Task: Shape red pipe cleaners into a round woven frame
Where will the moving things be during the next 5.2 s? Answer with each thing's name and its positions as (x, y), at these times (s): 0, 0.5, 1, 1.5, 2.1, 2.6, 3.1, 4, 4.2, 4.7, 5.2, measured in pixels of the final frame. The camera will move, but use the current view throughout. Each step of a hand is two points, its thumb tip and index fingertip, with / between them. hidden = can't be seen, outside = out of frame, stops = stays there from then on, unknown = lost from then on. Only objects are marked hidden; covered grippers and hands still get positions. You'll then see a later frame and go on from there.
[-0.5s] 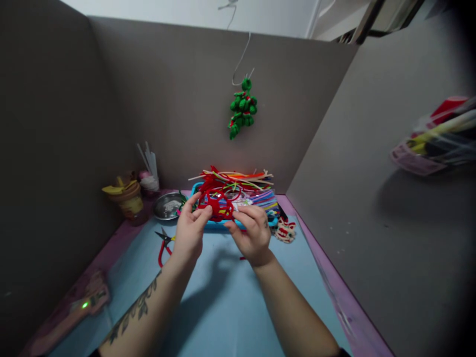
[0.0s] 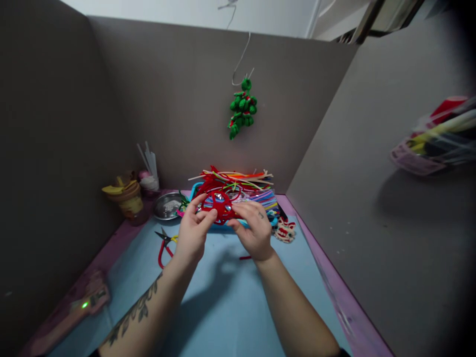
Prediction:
red pipe cleaner woven frame: (219, 207) (220, 210) (219, 209) (207, 202) (212, 204) (218, 206) (220, 208) (216, 206) stops
left hand: (218, 209)/(207, 196) (218, 210)/(208, 196) (216, 209)/(205, 194) (206, 203)/(192, 192) (210, 205)/(198, 194) (219, 210)/(206, 197) (226, 215)/(213, 200) (216, 207)/(205, 198) stops
right hand: (229, 222)/(230, 208) (233, 220)/(230, 213) (231, 223)/(232, 211) (219, 223)/(213, 215) (230, 218)/(227, 216) (233, 215)/(231, 211) (237, 212)/(233, 214) (228, 216)/(226, 213) (228, 216)/(225, 211) (225, 222)/(217, 211) (225, 223)/(214, 212)

